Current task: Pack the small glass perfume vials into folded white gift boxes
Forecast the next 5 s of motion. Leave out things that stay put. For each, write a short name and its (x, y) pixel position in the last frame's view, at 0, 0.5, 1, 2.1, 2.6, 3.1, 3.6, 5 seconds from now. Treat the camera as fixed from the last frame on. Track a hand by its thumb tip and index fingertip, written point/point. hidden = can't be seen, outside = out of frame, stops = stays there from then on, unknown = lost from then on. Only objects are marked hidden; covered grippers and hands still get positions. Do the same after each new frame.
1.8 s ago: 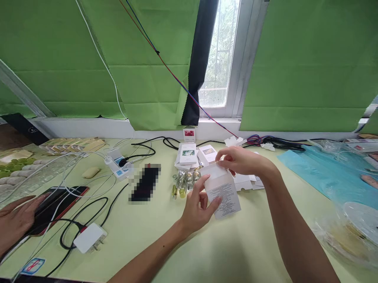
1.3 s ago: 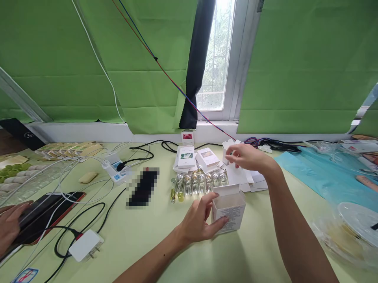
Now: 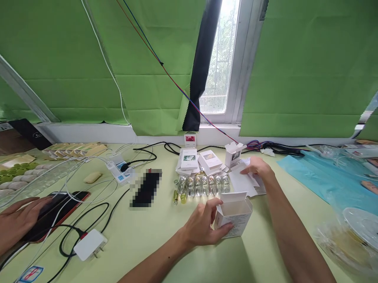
small white box with printed text: (233, 217) (234, 219) (234, 218) (213, 198) (212, 193) (212, 194) hidden hidden
plain white flattened gift box: (242, 180) (242, 180) (243, 179) (251, 170) (257, 165) (260, 166) (243, 185) (220, 190)
left hand: (229, 227)/(222, 205) (230, 229)/(223, 206) (229, 228)/(223, 206) (208, 203)/(205, 187) (205, 198)/(202, 183) (204, 191)/(198, 181) (203, 212)/(206, 196) (210, 211)/(213, 197)

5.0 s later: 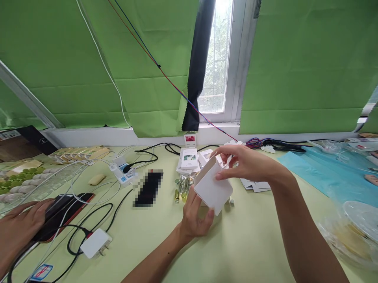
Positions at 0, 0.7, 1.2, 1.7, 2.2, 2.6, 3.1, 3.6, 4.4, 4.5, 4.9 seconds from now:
left hand: (209, 208)/(212, 194) (209, 207)/(212, 194) (206, 208)/(210, 198) (204, 205)/(209, 200) (206, 200)/(206, 195) (208, 196)/(206, 194) (208, 194)/(206, 193) (207, 194)/(205, 184) (203, 196)/(199, 185) (204, 197)/(200, 186) (205, 197)/(201, 191)
right hand: (213, 178)/(211, 161) (208, 184)/(205, 160) (211, 181)/(208, 161) (217, 183)/(211, 161) (220, 185)/(211, 163) (222, 184)/(211, 166) (223, 182)/(210, 167) (222, 180)/(212, 161) (216, 178)/(210, 162) (216, 178)/(209, 163) (215, 181)/(208, 164)

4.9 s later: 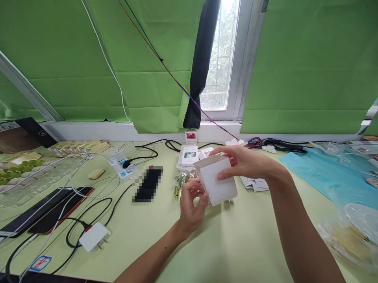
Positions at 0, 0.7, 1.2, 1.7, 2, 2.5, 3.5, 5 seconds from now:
right hand: (216, 179)/(209, 162) (224, 182)/(209, 166) (224, 182)/(211, 169) (222, 181)/(210, 168) (222, 180)/(208, 167) (220, 179)/(212, 169) (219, 177)/(204, 156) (222, 181)/(206, 162)

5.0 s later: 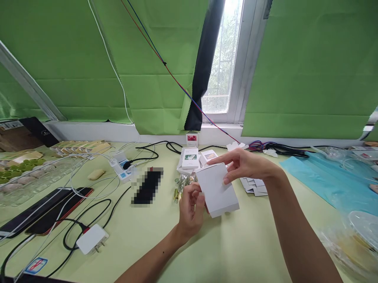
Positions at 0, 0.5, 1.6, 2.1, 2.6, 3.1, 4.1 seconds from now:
plain white flattened gift box: (217, 189) (221, 185) (226, 187) (224, 185) (221, 185) (218, 191) (220, 196)
left hand: (201, 195)/(202, 193) (206, 203)/(205, 186) (217, 214)/(209, 186) (210, 207)/(208, 186) (206, 201)/(205, 188) (201, 194)/(196, 183) (201, 191)/(205, 180)
right hand: (223, 185)/(207, 165) (227, 179)/(211, 160) (230, 176)/(215, 158) (229, 177)/(214, 160) (226, 180)/(211, 162) (221, 188)/(207, 171) (219, 190)/(204, 174)

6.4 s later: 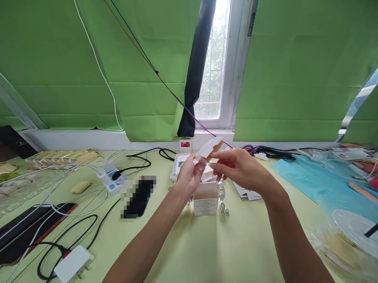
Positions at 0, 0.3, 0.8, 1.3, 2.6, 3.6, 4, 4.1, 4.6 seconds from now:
plain white flattened gift box: (209, 149) (208, 149) (209, 150) (211, 148) (204, 143) (213, 143) (220, 137) (222, 137) (224, 135)
right hand: (211, 166)/(205, 169) (210, 167)/(205, 173) (219, 154)/(217, 158) (223, 158)/(225, 137) (196, 158)/(214, 138) (200, 151)/(204, 150) (209, 145)/(213, 150) (211, 144)/(215, 149) (213, 143)/(219, 152)

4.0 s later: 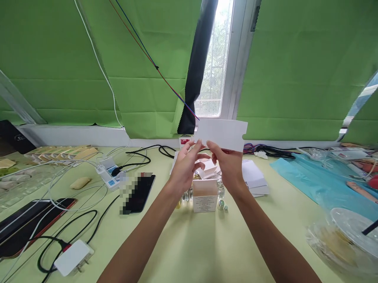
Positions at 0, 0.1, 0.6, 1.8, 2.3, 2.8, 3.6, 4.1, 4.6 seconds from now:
plain white flattened gift box: (220, 134) (222, 134) (225, 133) (228, 169) (231, 175) (229, 179) (227, 181) (229, 179) (227, 178)
left hand: (205, 140)/(200, 143) (207, 143)/(202, 143) (200, 181)/(203, 184) (202, 187)/(209, 183) (200, 184)/(204, 180) (198, 186)/(203, 184) (200, 186)/(203, 176) (200, 186)/(204, 174) (203, 188)/(202, 173)
right hand: (210, 141)/(213, 147) (212, 140)/(215, 146) (214, 140)/(219, 150) (218, 178)/(221, 180) (225, 186)/(228, 186) (224, 191)/(227, 187) (224, 196)/(225, 177) (228, 194)/(229, 175) (225, 193)/(226, 181)

